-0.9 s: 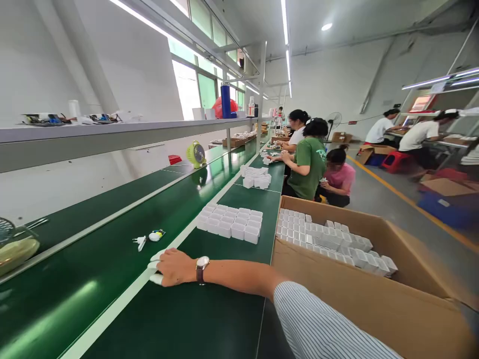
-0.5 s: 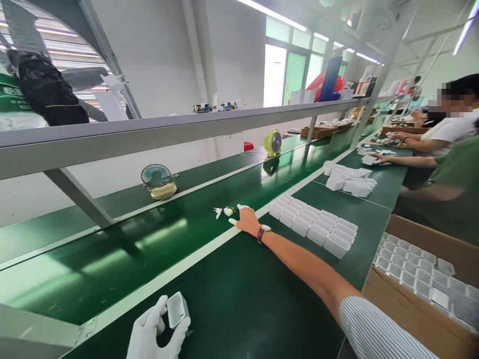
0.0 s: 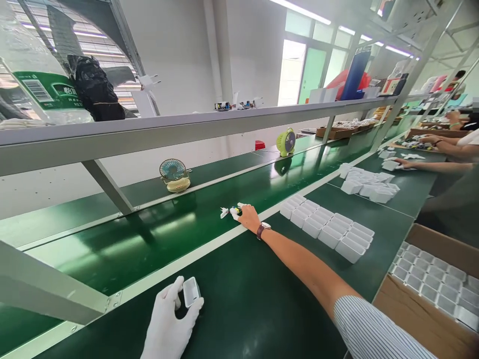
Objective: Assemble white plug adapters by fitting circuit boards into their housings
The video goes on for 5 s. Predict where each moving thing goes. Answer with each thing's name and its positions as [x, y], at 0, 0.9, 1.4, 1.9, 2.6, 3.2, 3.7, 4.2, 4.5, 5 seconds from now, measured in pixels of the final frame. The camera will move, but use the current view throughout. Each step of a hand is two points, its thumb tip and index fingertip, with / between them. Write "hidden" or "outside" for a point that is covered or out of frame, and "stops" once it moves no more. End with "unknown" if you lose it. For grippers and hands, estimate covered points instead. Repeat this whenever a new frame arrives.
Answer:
white plastic adapter housing: [191, 292] [193, 296] [196, 296] [196, 299] [202, 304] [205, 308] [204, 307] [207, 316] stops
circuit board with wired white plug cap: [231, 211] [240, 307] [235, 309] [232, 313] [230, 293] [230, 290] [229, 292] [220, 310] [220, 311] [217, 313]
left hand: [196, 295]/[178, 279] [196, 298]/[177, 278] [203, 307]/[187, 275] [206, 313]/[188, 279] [208, 320]/[196, 281] [209, 322]/[200, 280] [210, 322]/[200, 281] [210, 325]/[208, 285] [212, 323]/[212, 288] [211, 321]/[217, 303]
right hand: [236, 214]/[238, 209] [248, 287]/[240, 260] [247, 323]/[233, 296] [247, 315]/[227, 304] [243, 299]/[229, 300] [240, 298]/[222, 291] [242, 296]/[220, 290] [237, 319]/[221, 303] [236, 318]/[220, 304] [234, 320]/[217, 309]

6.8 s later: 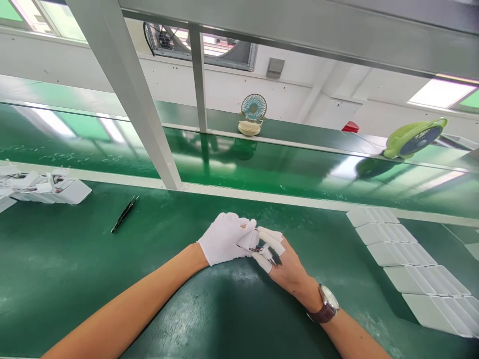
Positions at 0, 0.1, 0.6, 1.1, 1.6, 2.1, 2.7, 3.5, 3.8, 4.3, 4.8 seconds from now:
circuit board with wired white plug cap: [261, 250] [262, 252] [247, 235] [245, 223] [244, 220] [244, 219] [244, 222] stops
left hand: [250, 250]/[249, 236] [249, 248]/[249, 239] [244, 240]/[251, 227] [251, 229]/[250, 222] [254, 227]/[249, 218] [255, 226]/[249, 217] [258, 229]/[253, 220] [250, 244]/[243, 218] [249, 259]/[235, 247] [259, 262]/[248, 246] [255, 258]/[253, 243]
right hand: [259, 254]/[259, 234] [259, 258]/[261, 233] [264, 248]/[260, 231] [261, 252]/[251, 238] [262, 250]/[250, 241] [262, 249]/[252, 242] [258, 252]/[261, 256] [255, 251]/[250, 243] [256, 252]/[251, 239] [265, 256]/[253, 242] [259, 257]/[253, 253]

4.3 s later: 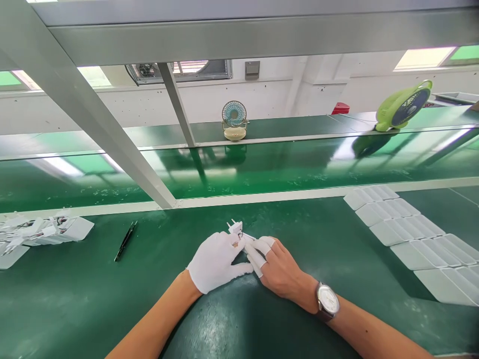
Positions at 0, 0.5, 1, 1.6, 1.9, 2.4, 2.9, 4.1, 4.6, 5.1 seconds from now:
circuit board with wired white plug cap: [237, 229] [237, 230] [236, 230] [240, 230] [240, 231] [240, 233] [241, 230] hidden [247, 225] [247, 225]
left hand: [254, 265]/[244, 251] [251, 262]/[248, 248] [252, 263]/[248, 246] [254, 260]/[246, 248] [255, 260]/[246, 245] [238, 248]/[228, 242] [248, 260]/[241, 245] [248, 258]/[245, 237] [240, 250]/[244, 237] [241, 250]/[245, 236]
right hand: [260, 259]/[246, 247] [255, 260]/[249, 258] [255, 261]/[254, 270] [255, 260]/[252, 265] [255, 260]/[253, 266] [251, 253]/[247, 237] [252, 250]/[243, 236] [253, 241]/[245, 243] [256, 245]/[251, 232] [258, 245]/[246, 235]

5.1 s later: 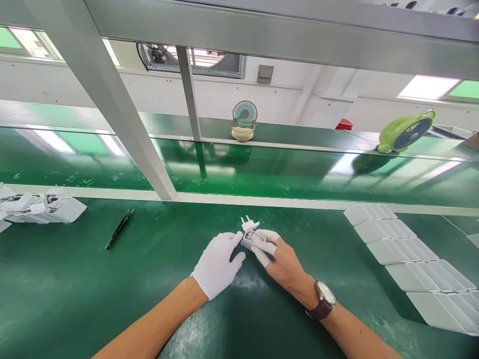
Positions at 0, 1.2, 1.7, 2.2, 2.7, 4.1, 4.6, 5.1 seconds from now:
white plastic adapter housing: [251, 241] [252, 249] [251, 252] [251, 244] [255, 236] [261, 231] [228, 230] [236, 252]
circuit board with wired white plug cap: [249, 227] [251, 234] [254, 230] [258, 226] [255, 224] [259, 219] [232, 218] [237, 237]
black tweezers: [120, 228] [120, 228] [120, 228] [120, 228] [120, 228] [244, 216] [248, 233] [264, 266]
left hand: [241, 252]/[246, 238] [250, 265]/[247, 233] [253, 266]/[254, 250] [248, 258]/[249, 241] [213, 227]/[210, 210] [277, 241]/[267, 225] [227, 213]/[232, 220] [233, 230]/[243, 238]
right hand: [259, 249]/[249, 238] [261, 241]/[248, 242] [259, 244]/[248, 251] [260, 246]/[256, 232] [260, 246]/[267, 224] [309, 241]/[296, 236] [283, 253]/[277, 241] [263, 273]/[258, 267]

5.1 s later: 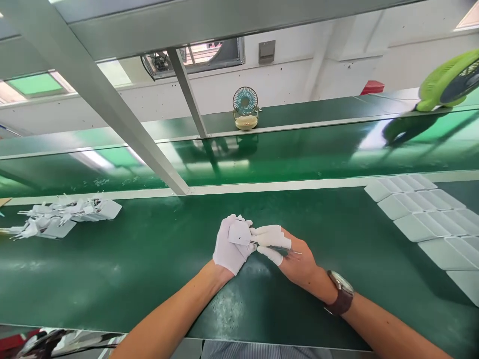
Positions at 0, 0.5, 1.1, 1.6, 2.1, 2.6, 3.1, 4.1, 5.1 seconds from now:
white plastic adapter housing: [239, 234] [237, 230] [223, 224] [224, 230] [227, 228] [241, 239] [244, 240] [243, 238] [245, 227]
circuit board with wired white plug cap: [240, 220] [241, 217] [220, 209] [224, 213] [231, 214] [232, 222] [234, 223] [232, 221] [227, 214]
black tweezers: [277, 248] [286, 252] [284, 258] [283, 261] [285, 255] [283, 260] [280, 260] [289, 255] [289, 248]
left hand: [236, 215]/[246, 221] [237, 213]/[243, 225] [212, 208]/[229, 219] [221, 213]/[234, 218] [222, 210]/[234, 217] [238, 215]/[246, 222] [240, 217]/[247, 224] [241, 217]/[246, 223] [240, 215]/[244, 213]
right hand: [263, 250]/[256, 245] [266, 252]/[263, 245] [268, 259]/[265, 252] [268, 261]/[265, 254] [269, 257]/[262, 247] [267, 260]/[257, 254] [266, 261]/[255, 254] [264, 254]/[257, 250] [270, 249]/[265, 241]

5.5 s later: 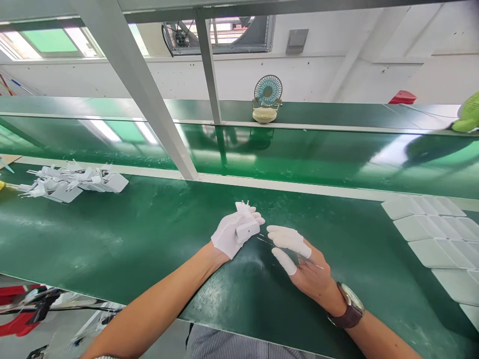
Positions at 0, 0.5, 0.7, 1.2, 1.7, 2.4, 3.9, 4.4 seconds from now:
circuit board with wired white plug cap: [244, 209] [248, 209] [253, 210] [255, 215] [256, 216] [249, 214] [253, 215] [253, 215]
black tweezers: [292, 253] [289, 258] [290, 261] [293, 260] [290, 263] [284, 265] [288, 261] [285, 263]
left hand: [252, 212]/[256, 209] [242, 202]/[260, 211] [243, 203]/[262, 212] [241, 203]/[264, 218] [250, 206]/[263, 222] [253, 210]/[259, 220] [245, 208]/[261, 219] [247, 209]/[261, 223]
right hand: [278, 251]/[274, 244] [276, 257]/[272, 251] [276, 259]/[270, 252] [276, 257]/[270, 251] [274, 258]/[265, 251] [272, 261]/[262, 254] [272, 256]/[265, 248] [272, 260]/[262, 251]

